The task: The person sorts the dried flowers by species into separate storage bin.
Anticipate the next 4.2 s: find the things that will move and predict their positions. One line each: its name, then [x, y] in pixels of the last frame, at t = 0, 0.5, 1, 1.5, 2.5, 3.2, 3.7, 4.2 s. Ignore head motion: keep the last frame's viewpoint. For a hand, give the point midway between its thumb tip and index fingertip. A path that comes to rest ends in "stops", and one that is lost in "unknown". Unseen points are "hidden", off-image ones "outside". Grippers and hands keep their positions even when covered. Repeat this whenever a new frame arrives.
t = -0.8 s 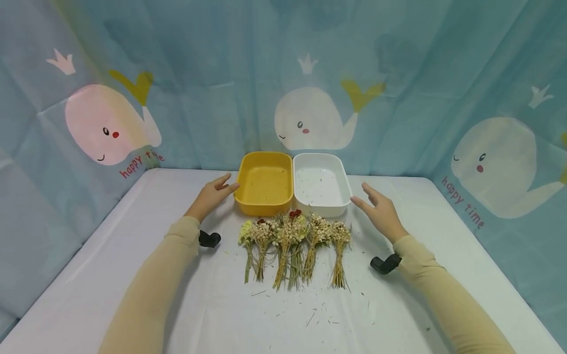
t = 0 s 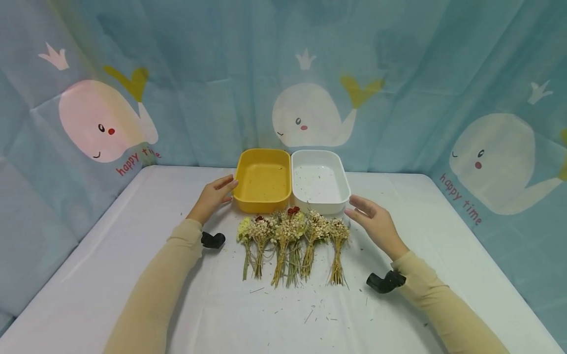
right hand: [341, 204] [336, 214] [330, 224] [323, 232] [310, 246] [304, 249] [301, 247] [298, 246]

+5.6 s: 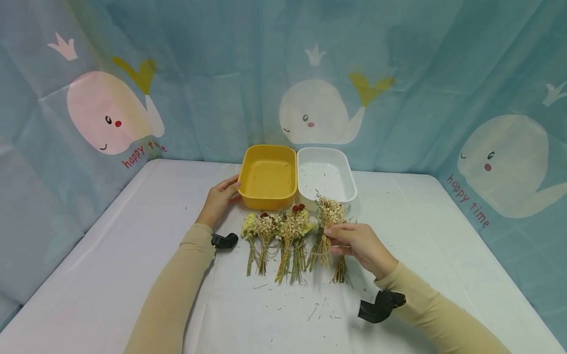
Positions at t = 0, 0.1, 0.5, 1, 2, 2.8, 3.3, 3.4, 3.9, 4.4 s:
white dried flower bunch: [327, 227] [328, 222] [325, 199] [318, 182] [319, 166] [314, 170] [313, 175] stops
right hand: [317, 234] [318, 230] [317, 206] [315, 184] [314, 167] [309, 172] [308, 176] [307, 177] stops

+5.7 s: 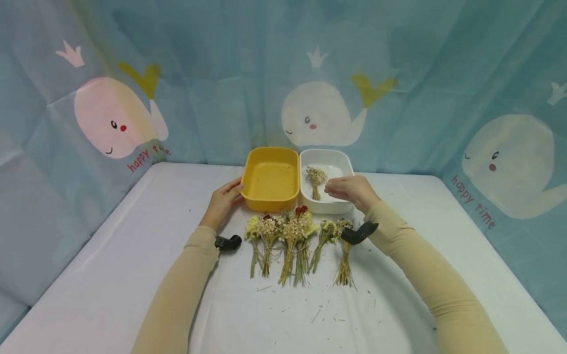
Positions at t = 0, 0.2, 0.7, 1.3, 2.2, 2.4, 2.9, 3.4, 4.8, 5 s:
right hand: [321, 183] [326, 188] [338, 201] [347, 222] [349, 250] [348, 253] [343, 256] [339, 255] [332, 249] [333, 247]

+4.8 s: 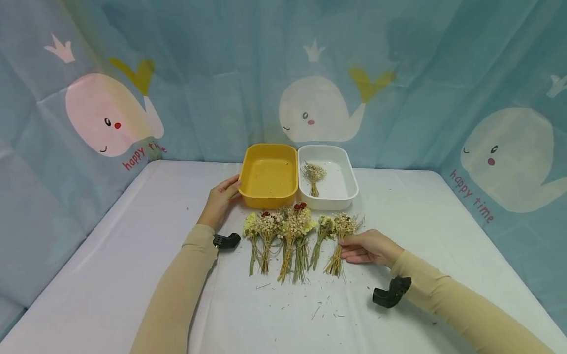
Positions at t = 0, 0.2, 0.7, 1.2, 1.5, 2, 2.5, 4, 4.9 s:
white dried flower bunch: [341, 241] [341, 239] [340, 238] [346, 235] [350, 231] [354, 218] [350, 201] [325, 167] [318, 173]
right hand: [331, 245] [332, 244] [331, 243] [337, 240] [341, 236] [347, 223] [342, 206] [319, 169] unknown

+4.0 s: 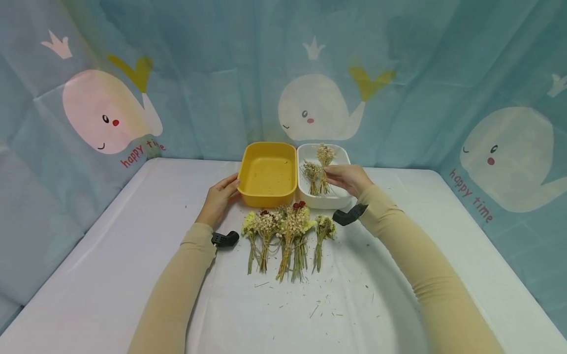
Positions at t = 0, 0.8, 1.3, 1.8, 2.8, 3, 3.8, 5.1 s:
white dried flower bunch: [324, 166] [317, 172] stops

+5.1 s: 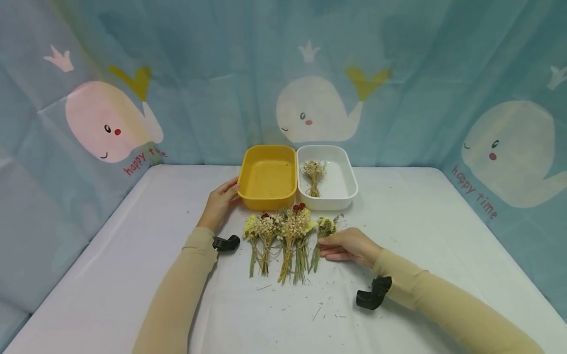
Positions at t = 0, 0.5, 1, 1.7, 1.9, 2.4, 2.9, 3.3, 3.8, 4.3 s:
yellow dried flower bunch with green stems: [321, 239] [321, 239] [324, 238] [336, 220] [332, 206] [307, 185] [291, 172] [282, 165] [272, 162] [265, 166]
right hand: [311, 246] [310, 245] [314, 244] [326, 226] [322, 213] [297, 192] [281, 177] [271, 169] [261, 164] [254, 167]

